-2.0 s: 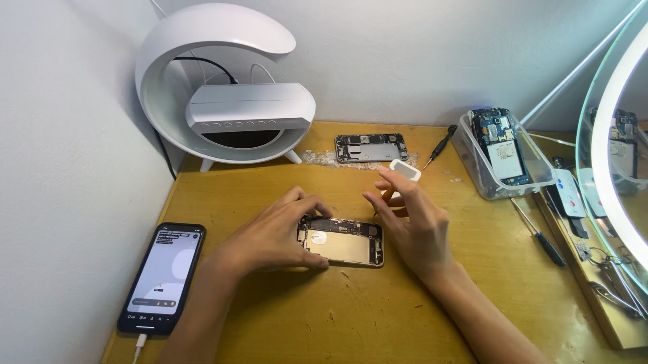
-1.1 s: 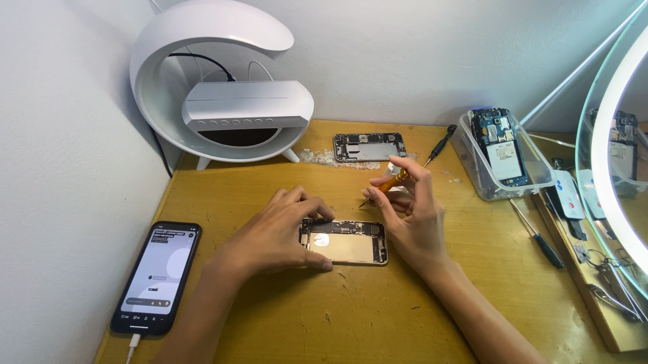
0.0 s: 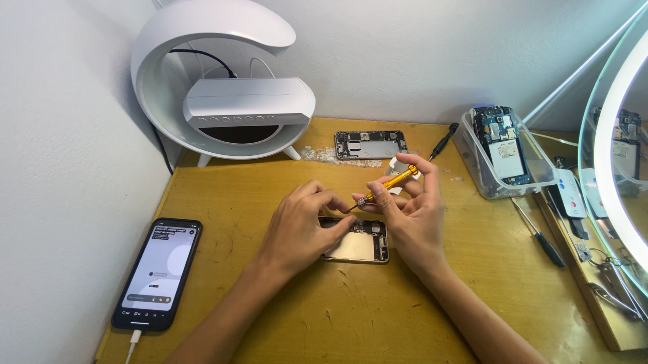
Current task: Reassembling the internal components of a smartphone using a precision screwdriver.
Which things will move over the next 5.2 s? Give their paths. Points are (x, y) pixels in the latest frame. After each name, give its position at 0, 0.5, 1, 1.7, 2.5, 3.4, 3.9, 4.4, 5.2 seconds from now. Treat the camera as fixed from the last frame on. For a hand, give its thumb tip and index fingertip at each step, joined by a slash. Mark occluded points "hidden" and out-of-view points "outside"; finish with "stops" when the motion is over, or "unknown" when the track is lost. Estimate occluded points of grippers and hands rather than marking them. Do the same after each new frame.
gold precision screwdriver: (386, 186) (387, 186) (387, 186) (387, 187) (390, 186) (385, 193) (382, 193) (365, 202) (367, 196)
left hand: (354, 221)/(346, 213) (348, 217)/(347, 213) (347, 217)/(347, 212) (349, 216)/(346, 212) (351, 221)/(348, 209) (347, 235)/(346, 220) stops
right hand: (373, 186)/(399, 155) (375, 185)/(402, 153) (374, 187)/(401, 155) (373, 188)/(400, 155) (376, 186)/(413, 151) (369, 197)/(389, 162) (367, 197)/(386, 164) (364, 200)/(357, 178) (352, 195)/(357, 175)

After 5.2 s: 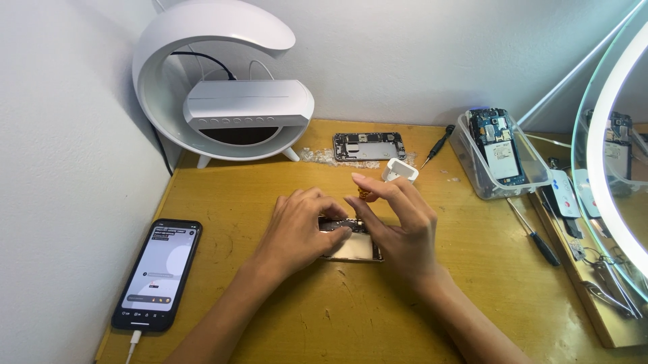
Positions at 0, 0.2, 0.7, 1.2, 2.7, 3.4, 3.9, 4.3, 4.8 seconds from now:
gold precision screwdriver: (364, 196) (368, 196) (373, 197) (380, 192) (390, 187) stops
left hand: (347, 235)/(344, 221) (345, 234)/(343, 222) (345, 234)/(344, 221) (346, 234)/(343, 220) (356, 226)/(356, 222) stops
right hand: (350, 195)/(355, 175) (357, 193)/(366, 173) (362, 193)/(374, 176) (372, 195)/(390, 162) (389, 180)/(410, 156) stops

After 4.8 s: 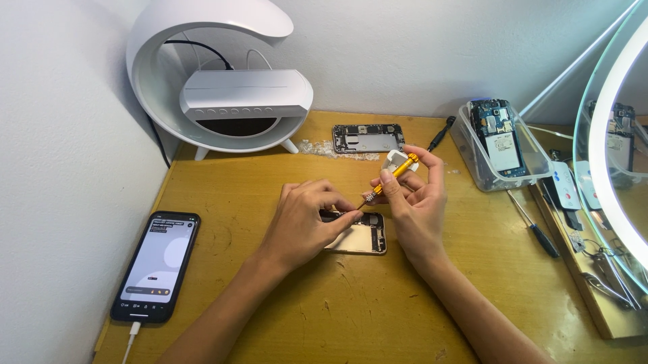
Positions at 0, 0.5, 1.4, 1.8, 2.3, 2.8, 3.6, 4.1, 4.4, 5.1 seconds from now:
gold precision screwdriver: (390, 180) (390, 180) (391, 181) (391, 180) (391, 181) (391, 180) (394, 178) (371, 192) (364, 194) (360, 196)
opened gold smartphone chassis: (345, 233) (345, 233) (345, 233) (345, 233) (345, 233) (345, 233) (349, 231) (372, 230) stops
left hand: (357, 217)/(356, 214) (355, 219)/(357, 212) (355, 217)/(357, 211) (355, 217)/(356, 212) (355, 218)/(357, 213) (355, 218)/(356, 213) (307, 258)/(306, 212) (338, 256)/(336, 214) stops
right hand: (385, 171)/(408, 146) (385, 172)/(408, 146) (386, 171)/(409, 147) (386, 172)/(409, 146) (385, 172)/(409, 146) (385, 172)/(409, 146) (389, 170)/(416, 144) (359, 199)/(381, 165) (350, 200)/(373, 167) (349, 201)/(368, 170)

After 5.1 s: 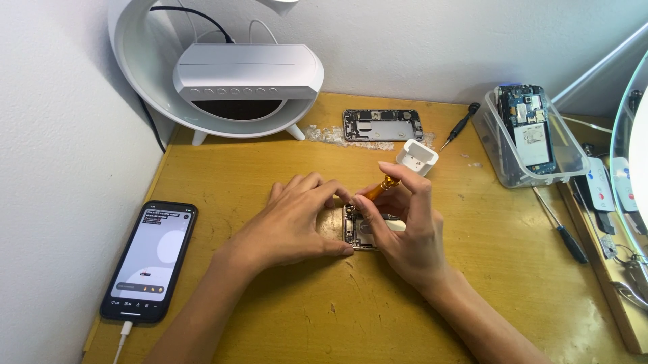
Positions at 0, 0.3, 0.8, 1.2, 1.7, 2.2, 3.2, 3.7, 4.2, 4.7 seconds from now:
gold precision screwdriver: (376, 192) (374, 194) (361, 198) (354, 188) (361, 187) (362, 194) (356, 190) (384, 176) (418, 151) (414, 153)
opened gold smartphone chassis: (384, 229) (384, 228) (384, 228) (385, 228) (386, 230) (384, 229) (384, 229) (383, 227) (369, 216) (369, 214)
left hand: (351, 258)/(349, 206) (350, 257)/(347, 206) (349, 259)/(349, 207) (345, 260)/(346, 210) (347, 261)/(346, 211) (345, 259)/(346, 209) (347, 259)/(343, 210) (345, 256)/(344, 207) (326, 244)/(325, 199) (327, 238)/(327, 196)
right hand: (362, 197)/(386, 164) (360, 198)/(383, 167) (361, 189)/(366, 171) (347, 188)/(345, 171) (345, 188)/(363, 175) (348, 191)/(355, 179) (345, 190)/(342, 170) (370, 187)/(406, 130) (398, 170)/(399, 135) (393, 180)/(386, 152)

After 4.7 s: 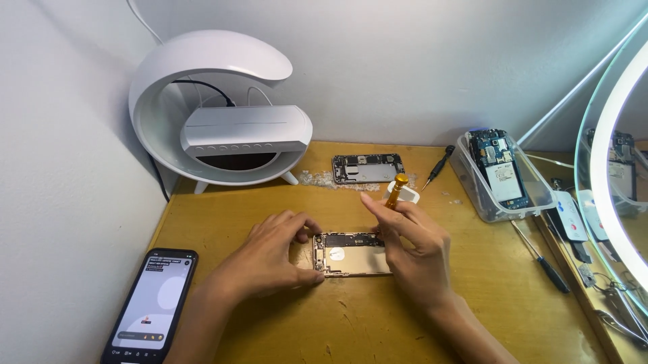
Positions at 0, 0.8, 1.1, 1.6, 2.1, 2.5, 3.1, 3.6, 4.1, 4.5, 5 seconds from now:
gold precision screwdriver: (394, 197) (404, 210) (405, 213) (401, 219) (393, 226) (392, 225) (391, 229) (392, 224) stops
left hand: (320, 278)/(320, 238) (383, 286)/(372, 232) (384, 275)/(377, 232) (385, 276)/(379, 230) (384, 275)/(384, 226) (385, 276)/(379, 231) (383, 275)/(378, 231) (383, 277)/(376, 233) (382, 278)/(373, 224) (381, 275)/(379, 232) (382, 271)/(385, 223)
right hand: (377, 222)/(369, 198) (385, 224)/(414, 181) (387, 226)/(413, 187) (385, 232)/(409, 192) (380, 238)/(395, 207) (380, 233)/(390, 203) (374, 240)/(396, 207) (379, 235)/(398, 203) (381, 233)/(400, 197) (381, 236)/(398, 201) (386, 238)/(398, 198)

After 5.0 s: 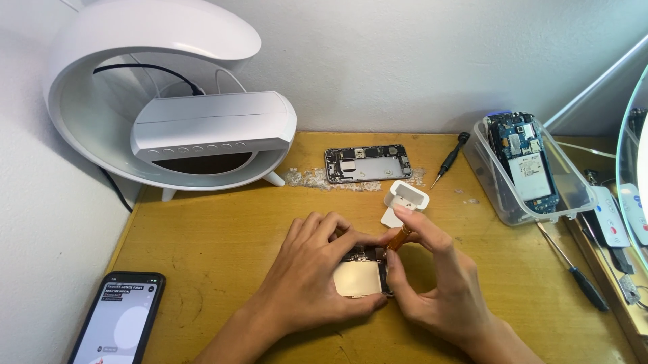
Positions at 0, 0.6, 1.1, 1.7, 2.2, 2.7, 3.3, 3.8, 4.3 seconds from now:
gold precision screwdriver: (398, 239) (412, 232) (406, 233) (397, 240) (395, 243) (406, 235) (397, 242) (400, 237) (395, 243)
left hand: (383, 298)/(387, 237) (381, 300)/(377, 246) (381, 299)/(376, 248) (380, 298)/(381, 241) (379, 298)/(376, 247) (380, 299)/(374, 248) (381, 299)/(370, 247) (381, 301)/(366, 245) (380, 299)/(374, 244)
right hand: (389, 256)/(403, 211) (388, 250)/(428, 199) (385, 250)/(418, 200) (386, 257)/(404, 213) (379, 263)/(399, 217) (386, 256)/(416, 203) (377, 264)/(404, 214) (383, 255)/(405, 210) (380, 259)/(400, 213)

